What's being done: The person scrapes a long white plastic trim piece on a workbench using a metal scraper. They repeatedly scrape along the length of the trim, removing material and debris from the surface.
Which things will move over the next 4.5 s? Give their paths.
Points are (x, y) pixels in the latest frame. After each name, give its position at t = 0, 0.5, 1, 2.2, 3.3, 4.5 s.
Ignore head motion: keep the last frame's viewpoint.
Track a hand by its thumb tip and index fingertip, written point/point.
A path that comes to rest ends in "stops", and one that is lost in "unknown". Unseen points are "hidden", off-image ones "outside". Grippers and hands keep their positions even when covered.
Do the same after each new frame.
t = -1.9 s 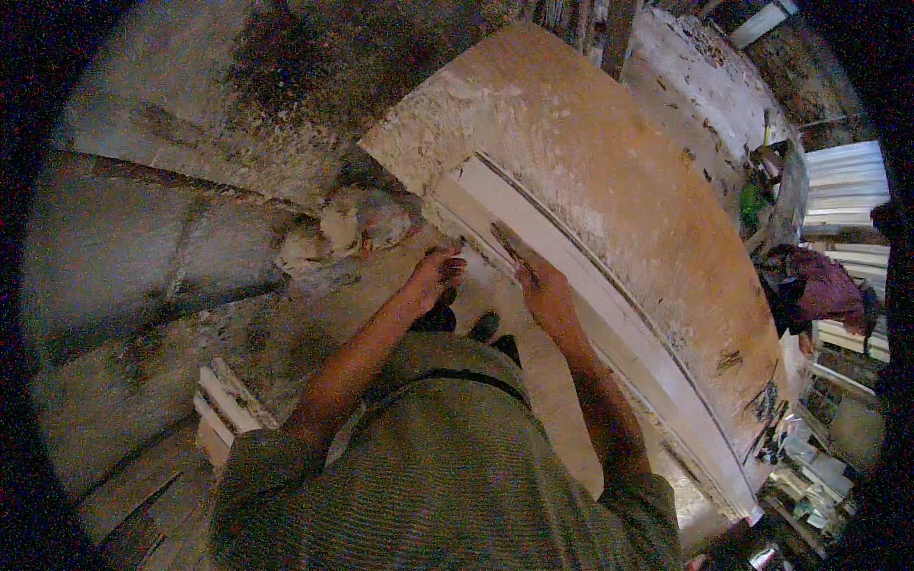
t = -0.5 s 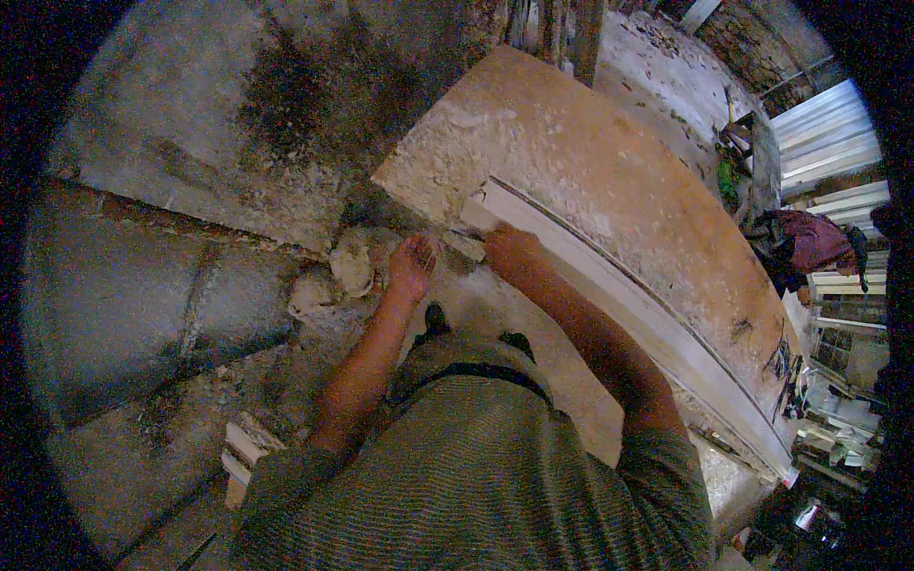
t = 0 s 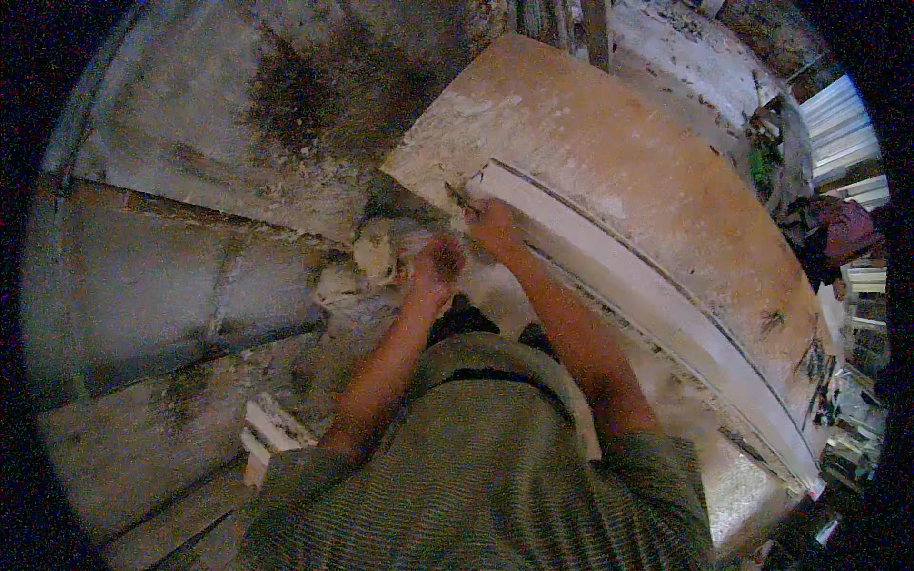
metal scraper: (458, 198) (424, 206) (451, 204) (557, 266) (473, 214) (560, 272)
left hand: (435, 239)/(444, 239) (417, 219)/(431, 217) (430, 217)/(443, 203) (532, 269)/(544, 255) (441, 201)/(461, 207) (550, 279)/(559, 267)
right hand: (472, 216)/(484, 214) (425, 220)/(437, 200) (497, 268)/(499, 268) (602, 328)/(604, 315) (570, 334)/(569, 322) (625, 349)/(628, 339)

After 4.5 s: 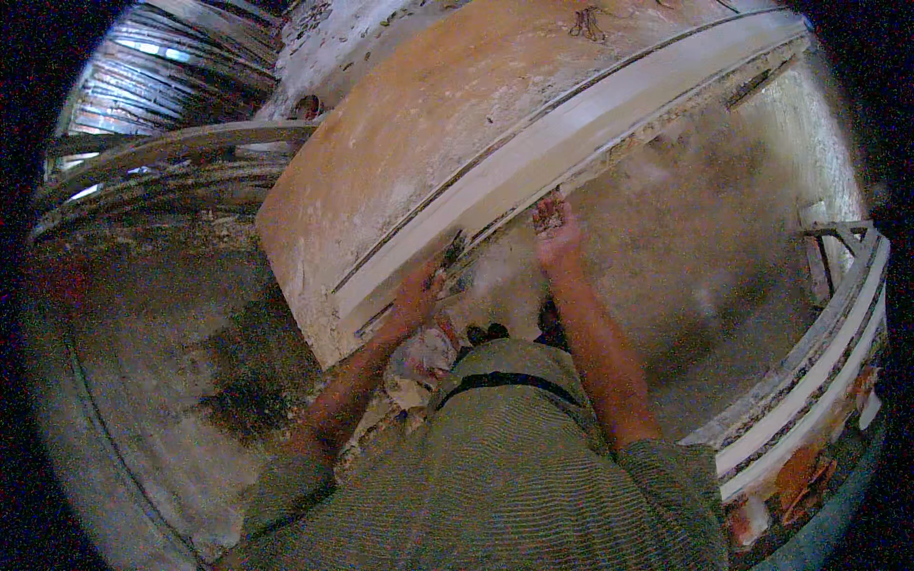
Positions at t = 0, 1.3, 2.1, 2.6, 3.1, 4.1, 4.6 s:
metal scraper: (450, 256) (555, 161) (491, 221) (589, 154) (515, 199) (470, 336) (492, 301)
left hand: (449, 270)/(447, 253) (552, 185)/(545, 163) (463, 252)/(479, 224) (557, 184)/(566, 166) (486, 213)/(508, 193) (470, 361)/(462, 342) (536, 336)/(532, 328)
right hand: (569, 201)/(558, 194) (624, 152)/(615, 144) (680, 201)/(676, 192) (656, 403)/(662, 399) (683, 326)/(688, 319) (678, 207)/(674, 203) (724, 255)/(722, 248)

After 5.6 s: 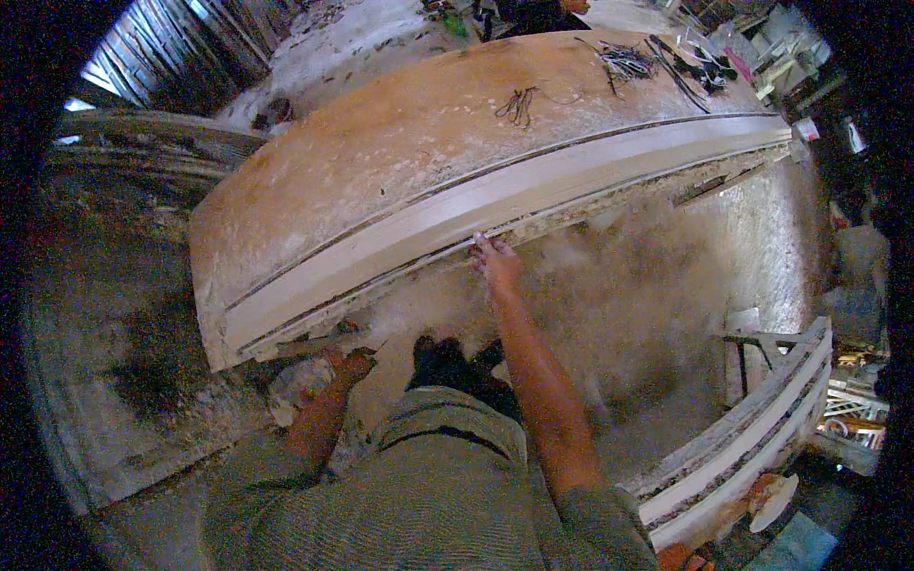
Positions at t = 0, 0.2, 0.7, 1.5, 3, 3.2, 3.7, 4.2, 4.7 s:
metal scraper: (374, 351) (360, 361) (338, 361) (344, 301) (492, 235) (594, 198) (475, 235) (550, 206) (658, 167)
left hand: (373, 358)/(369, 350) (361, 371)/(356, 361) (341, 369)/(345, 353) (325, 318)/(334, 300) (478, 244)/(482, 231) (568, 213)/(568, 201) (469, 253)/(463, 245) (544, 221)/(542, 202) (652, 184)/(643, 170)
right hand: (479, 238)/(484, 239) (490, 238)/(494, 239) (509, 247)/(511, 243) (501, 446)/(510, 445) (556, 294)/(553, 296) (558, 285)/(556, 287) (560, 255)/(549, 255) (611, 220)/(598, 212) (680, 194)/(670, 184)

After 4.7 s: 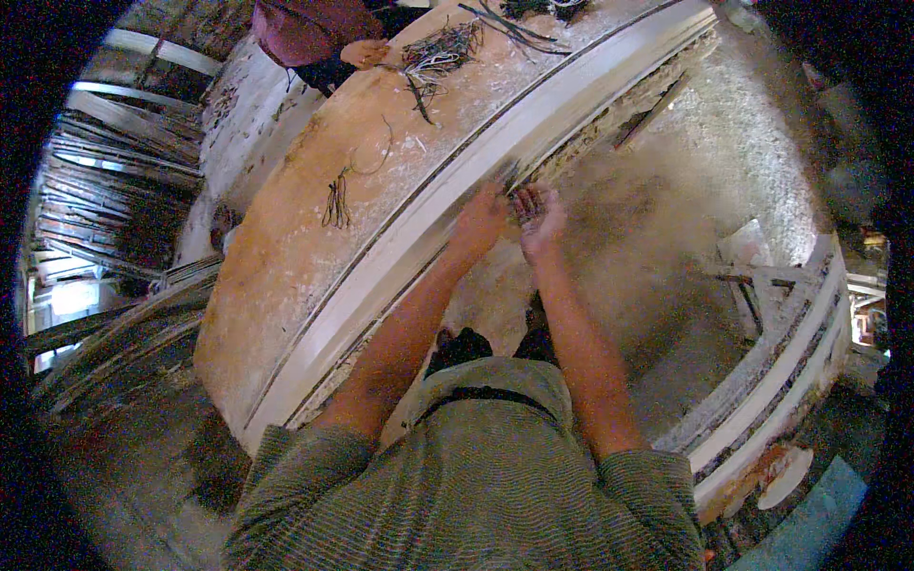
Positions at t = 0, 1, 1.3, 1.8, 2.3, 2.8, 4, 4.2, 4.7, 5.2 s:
metal scraper: (506, 178) (337, 376) (407, 298) (504, 200) (540, 149) (608, 94) (676, 40) (703, 25) (704, 30) (697, 43)
left hand: (499, 209)/(490, 191) (332, 395)/(332, 380) (389, 325)/(394, 313) (484, 227)/(487, 210) (538, 171)/(527, 157) (605, 114)/(597, 109) (685, 52)/(673, 46) (706, 36)/(698, 29) (713, 44)/(704, 41) (695, 38)/(685, 39)
right hand: (553, 192)/(537, 185) (582, 286)/(569, 277) (597, 284)/(580, 277) (632, 341)/(627, 342) (623, 261)/(618, 260) (620, 130)/(600, 124) (767, 199)/(757, 200) (767, 203)/(758, 202) (753, 88)/(744, 93) (709, 46)/(701, 39)

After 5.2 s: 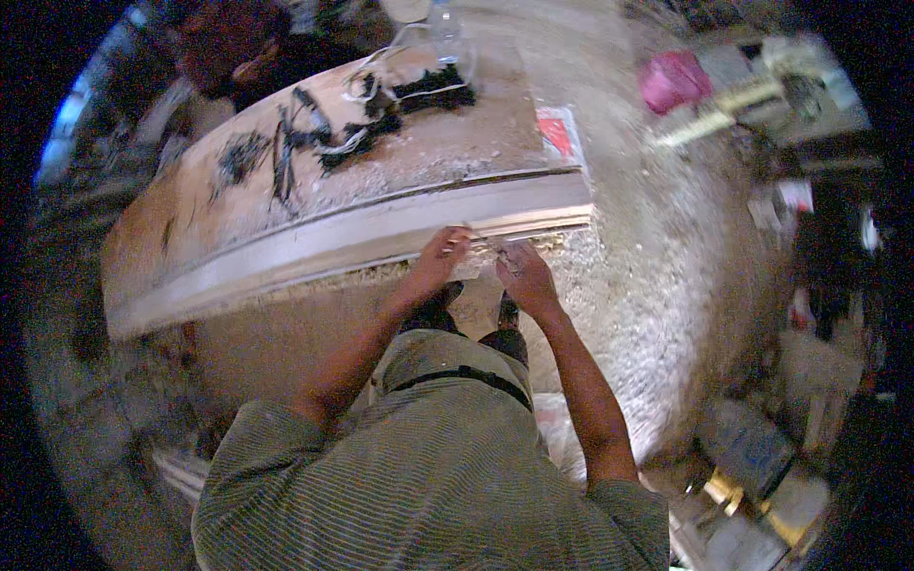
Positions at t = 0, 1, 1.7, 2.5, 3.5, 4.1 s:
metal scraper: (481, 248) (461, 241) (592, 229) (567, 227) (570, 232) (456, 243)
left hand: (467, 247)/(467, 237) (441, 291)/(441, 283) (509, 308)/(508, 301) (482, 304)/(481, 296) (513, 274)/(508, 269) (436, 281)/(439, 275)
right hand: (507, 259)/(508, 243) (494, 240)/(473, 232) (616, 227)/(607, 220) (581, 233)/(571, 223) (594, 227)/(584, 225) (481, 235)/(477, 229)

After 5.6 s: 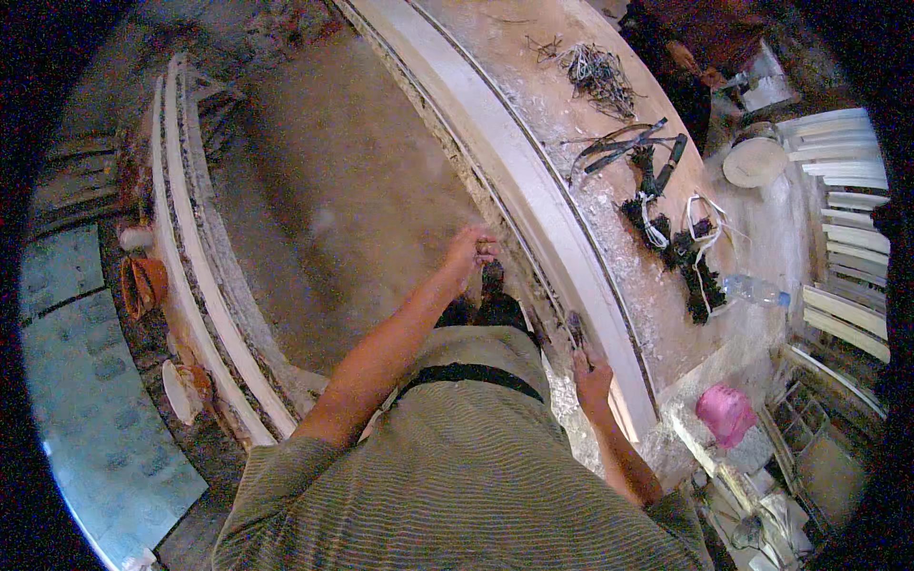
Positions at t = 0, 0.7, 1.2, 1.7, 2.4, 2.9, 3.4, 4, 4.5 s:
metal scraper: (577, 333) (503, 213) (484, 161) (473, 156) (545, 268) (441, 116) (445, 121) (355, 7) outside
left hand: (481, 224)/(488, 228) (422, 155)/(432, 154) (440, 168)/(451, 167) (459, 166)/(467, 166) (467, 171)/(471, 172) (442, 146)/(451, 146) (381, 107)/(383, 106) (235, 162)/(237, 162) (231, 126)/(232, 129)
right hand: (577, 352)/(582, 342) (514, 237)/(515, 216) (492, 174)/(501, 165) (488, 177)/(493, 168) (545, 292)/(552, 288) (439, 131)/(450, 136) (457, 142)/(457, 127) (363, 13)/(367, 8) outside

